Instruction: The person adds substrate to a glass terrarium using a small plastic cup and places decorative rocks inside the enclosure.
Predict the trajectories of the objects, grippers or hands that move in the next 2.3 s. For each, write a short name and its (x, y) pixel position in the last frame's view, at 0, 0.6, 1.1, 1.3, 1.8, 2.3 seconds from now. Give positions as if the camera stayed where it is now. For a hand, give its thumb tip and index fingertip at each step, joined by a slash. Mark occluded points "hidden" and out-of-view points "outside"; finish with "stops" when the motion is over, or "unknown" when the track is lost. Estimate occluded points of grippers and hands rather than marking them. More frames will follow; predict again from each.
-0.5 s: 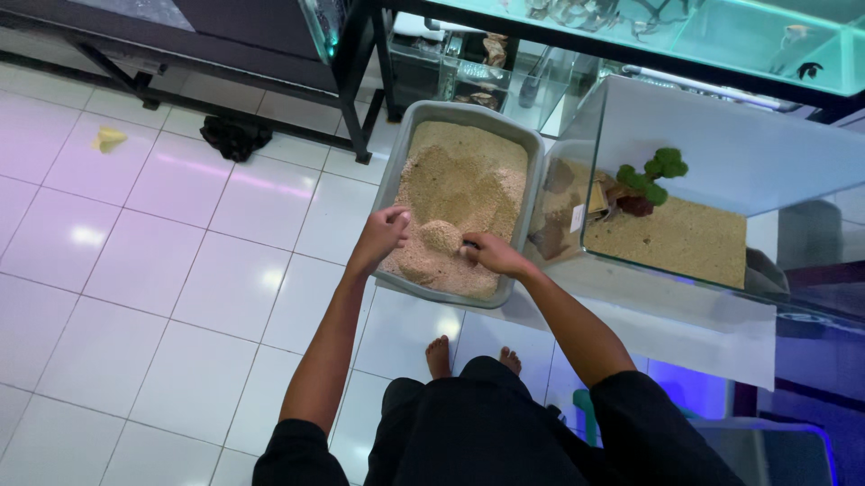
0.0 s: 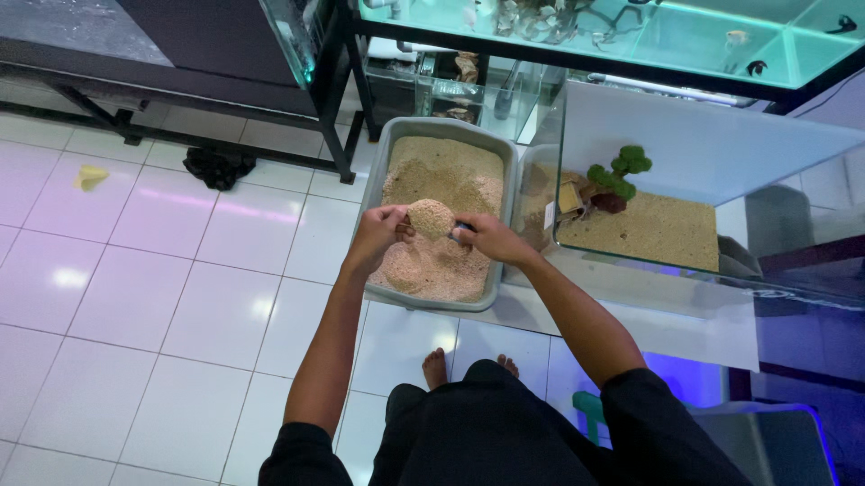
small sand-filled scoop with dark handle: (431, 219) (432, 175) (537, 151) (616, 159) (710, 212) (638, 232)
left hand: (407, 210)/(415, 214) (400, 169)/(409, 174) (506, 138)/(512, 145) (590, 142)/(593, 149) (679, 192)/(674, 194) (647, 201)/(645, 203)
right hand: (455, 238)/(445, 226) (462, 200)/(450, 192) (569, 180)/(555, 166) (642, 191)/(628, 175) (740, 232)/(722, 218) (670, 240)/(662, 241)

